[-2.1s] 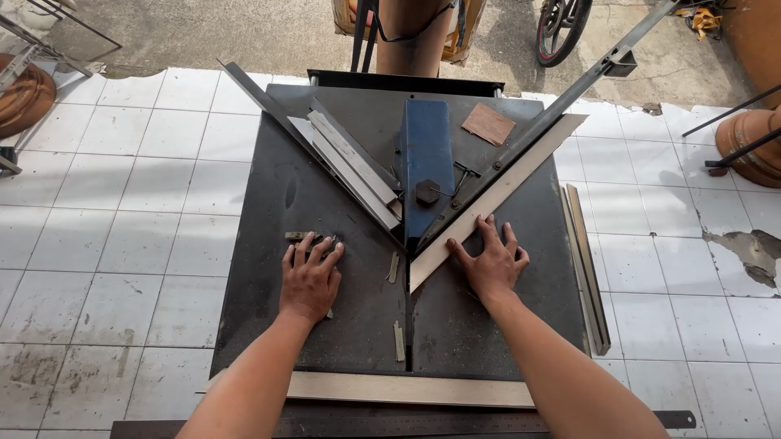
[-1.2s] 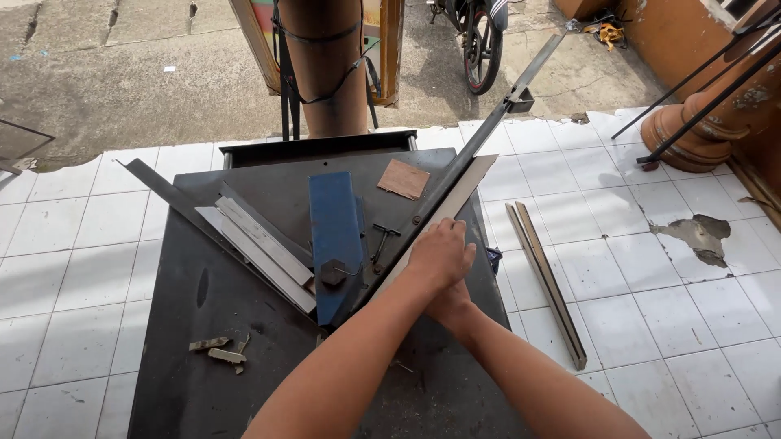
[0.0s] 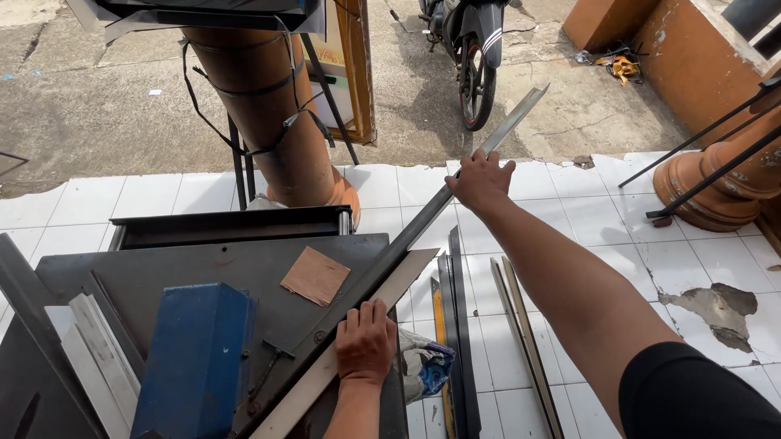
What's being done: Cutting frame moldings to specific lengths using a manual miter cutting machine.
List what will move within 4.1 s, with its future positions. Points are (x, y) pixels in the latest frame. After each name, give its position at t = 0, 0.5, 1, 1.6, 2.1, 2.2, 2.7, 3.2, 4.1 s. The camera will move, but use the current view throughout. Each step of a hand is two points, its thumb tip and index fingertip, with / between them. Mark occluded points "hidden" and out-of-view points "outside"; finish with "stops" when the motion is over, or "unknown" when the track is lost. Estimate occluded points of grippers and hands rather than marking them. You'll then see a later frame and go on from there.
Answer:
beige mitered frame molding: (327, 368) (330, 358) stops
metal length stop block: (473, 185) (473, 175) (475, 176) (477, 178) (476, 180) (475, 179) (471, 180) (432, 227) (416, 242)
right hand: (446, 177)/(464, 169) (461, 164)/(463, 170) (469, 156)/(478, 154) (472, 156)/(480, 160) (464, 151)/(471, 136) (461, 154)/(474, 143) (459, 143)/(464, 147) (410, 200)/(421, 185) (384, 244)/(413, 214)

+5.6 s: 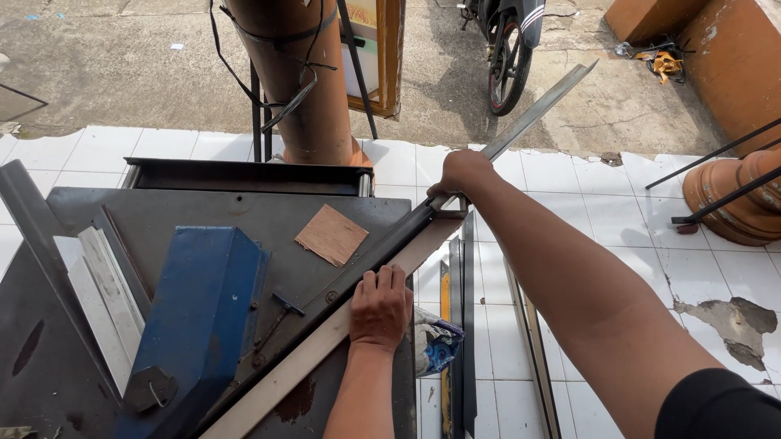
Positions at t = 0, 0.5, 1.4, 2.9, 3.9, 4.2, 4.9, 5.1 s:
beige mitered frame molding: (339, 322) (337, 327) (282, 377) (266, 367) (286, 279) (279, 314) (251, 405) outside
metal length stop block: (449, 207) (450, 205) (424, 202) stops
black sliding miter cutter tabletop: (177, 390) (177, 390) (177, 390) (183, 409) (197, 320) (185, 360) (144, 431) (144, 431)
left hand: (399, 285)/(395, 270) (400, 283)/(396, 270) outside/(296, 402) outside/(83, 403) (107, 343)/(118, 316) (91, 378)/(106, 349) outside outside
right hand: (431, 188)/(451, 180) (434, 197)/(454, 186) (342, 397)/(349, 368) (251, 397)/(296, 358) (257, 325)/(303, 286) (248, 362)/(298, 317) outside/(267, 402) outside/(237, 432)

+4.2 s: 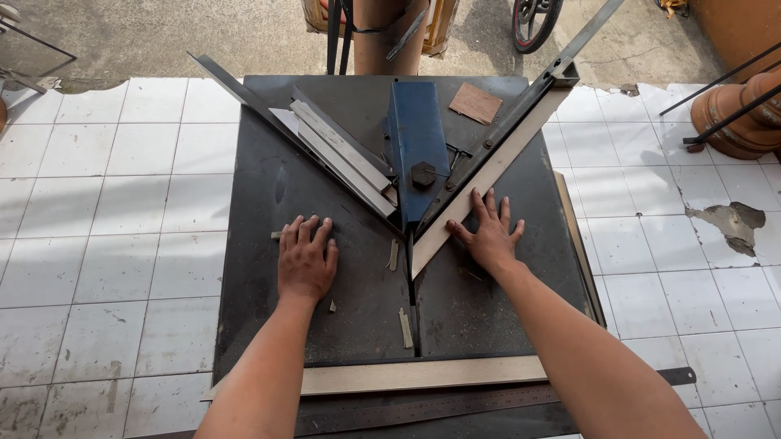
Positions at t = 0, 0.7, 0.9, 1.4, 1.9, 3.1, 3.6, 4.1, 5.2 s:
beige mitered frame molding: (493, 172) (496, 224) (501, 258) (452, 334) (424, 378) (402, 378) stops
beige mitered frame molding: (397, 376) (397, 376) (397, 376) (397, 376) (397, 376) (315, 201) (331, 242) (326, 228) (306, 197)
black sliding miter cutter tabletop: (408, 219) (409, 255) stops
left hand: (330, 241)/(329, 223) (405, 328)/(383, 301) (409, 342)/(390, 315) (308, 372)/(302, 364) (318, 389)/(310, 360) (388, 343)/(394, 312) (349, 314)/(345, 315) (402, 299)/(360, 271) (373, 270)/(336, 238)
right hand: (448, 221)/(475, 190) (450, 275)/(472, 245) (432, 307)/(450, 268) (522, 327)/(506, 312) (461, 370)/(461, 356) (454, 347)/(464, 320) (408, 348)/(424, 323) (468, 271)/(486, 246) (456, 278)/(481, 243)

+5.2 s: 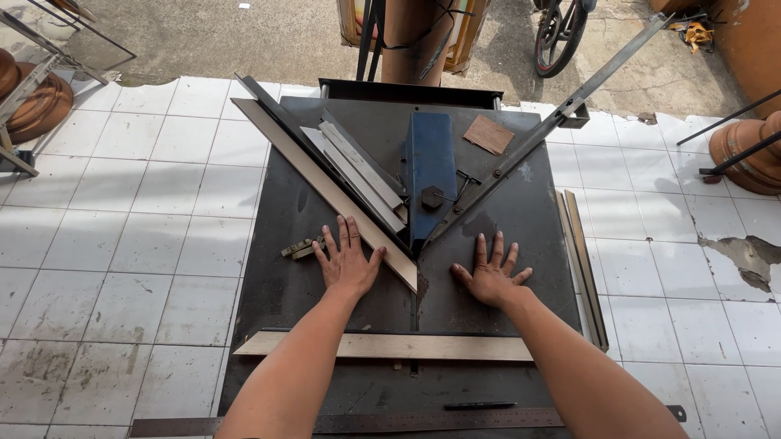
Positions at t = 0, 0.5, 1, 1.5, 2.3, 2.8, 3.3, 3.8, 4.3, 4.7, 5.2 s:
beige mitered frame molding: (327, 189) (327, 188) (329, 176) (330, 161) (324, 199) (322, 204) (329, 190) (326, 188) (326, 188) (327, 186) (330, 146)
black sliding miter cutter tabletop: (415, 234) (416, 235) (415, 219) (415, 201) (416, 234) (416, 234) (416, 234) (416, 234) (416, 234) (416, 232) (415, 184)
left hand: (381, 249)/(350, 218) (380, 247)/(350, 217) (381, 232)/(352, 202) (383, 215)/(354, 189) (369, 257)/(380, 235) (374, 259)/(375, 248) (373, 243)/(343, 217) (377, 246)/(342, 209) (376, 245)/(342, 209) (378, 242)/(343, 208) (380, 198)/(346, 168)
right hand: (454, 264)/(481, 236) (455, 265)/(481, 237) (458, 249)/(480, 223) (458, 233)/(478, 209) (458, 263)/(480, 236) (458, 264)/(480, 237) (459, 264)/(481, 237) (459, 263)/(481, 236) (459, 264)/(481, 236) (460, 263)/(480, 237) (456, 218)/(476, 194)

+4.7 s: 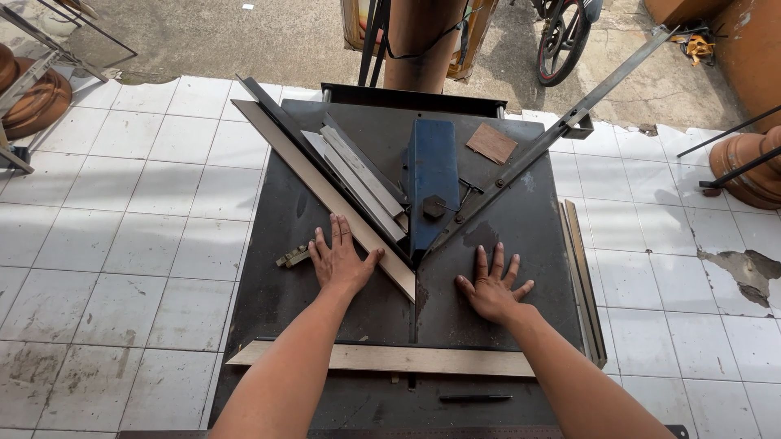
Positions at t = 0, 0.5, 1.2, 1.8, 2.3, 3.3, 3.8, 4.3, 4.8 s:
beige mitered frame molding: (326, 195) (330, 154) (323, 195) (323, 198) (318, 212) (323, 196) (324, 196) (323, 197) (331, 154)
black sliding miter cutter tabletop: (415, 244) (415, 195) (415, 245) (414, 244) (414, 244) (414, 244) (414, 244) (414, 246) (414, 194)
left hand: (376, 253)/(341, 217) (379, 208)/(345, 177) (379, 253)/(364, 224) (363, 247)/(374, 234) (353, 249)/(362, 251) (372, 247)/(338, 215) (371, 252)/(337, 216) (372, 250)/(338, 216) (375, 203)/(342, 174)
right hand: (459, 276)/(480, 249) (456, 230)/(477, 206) (458, 276)/(480, 249) (458, 273)/(480, 246) (457, 275)/(479, 247) (456, 276)/(479, 248) (456, 276)/(478, 249) (457, 278)/(478, 250) (454, 230)/(475, 205)

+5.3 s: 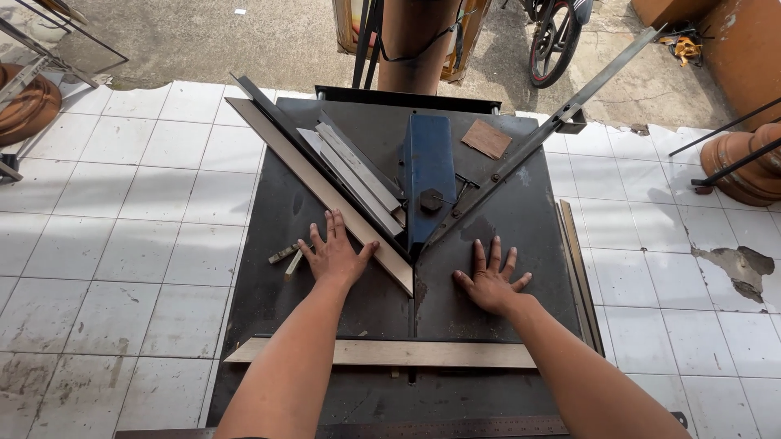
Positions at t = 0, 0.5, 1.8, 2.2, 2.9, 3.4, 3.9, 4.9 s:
beige mitered frame molding: (393, 352) (393, 352) (393, 352) (393, 352) (393, 352) (393, 352) (393, 352) (403, 368)
beige mitered frame molding: (321, 190) (320, 198) (326, 158) (321, 174) (310, 226) (312, 271) (432, 277) (482, 231)
black sliding miter cutter tabletop: (412, 238) (411, 245) (412, 197) (412, 218) (412, 245) stops
left hand: (372, 243)/(336, 211) (369, 253)/(334, 218) (371, 207)/(338, 177) (371, 228)/(337, 197) (356, 275)/(368, 263) (407, 248)/(417, 249) (327, 304)/(323, 309) (410, 385)/(397, 352)
right hand: (456, 270)/(478, 242) (455, 276)/(477, 248) (452, 233)/(475, 208) (453, 254)/(476, 227) (464, 281)/(469, 269) (470, 255)/(455, 244) (589, 230)/(557, 237) (462, 254)/(485, 233)

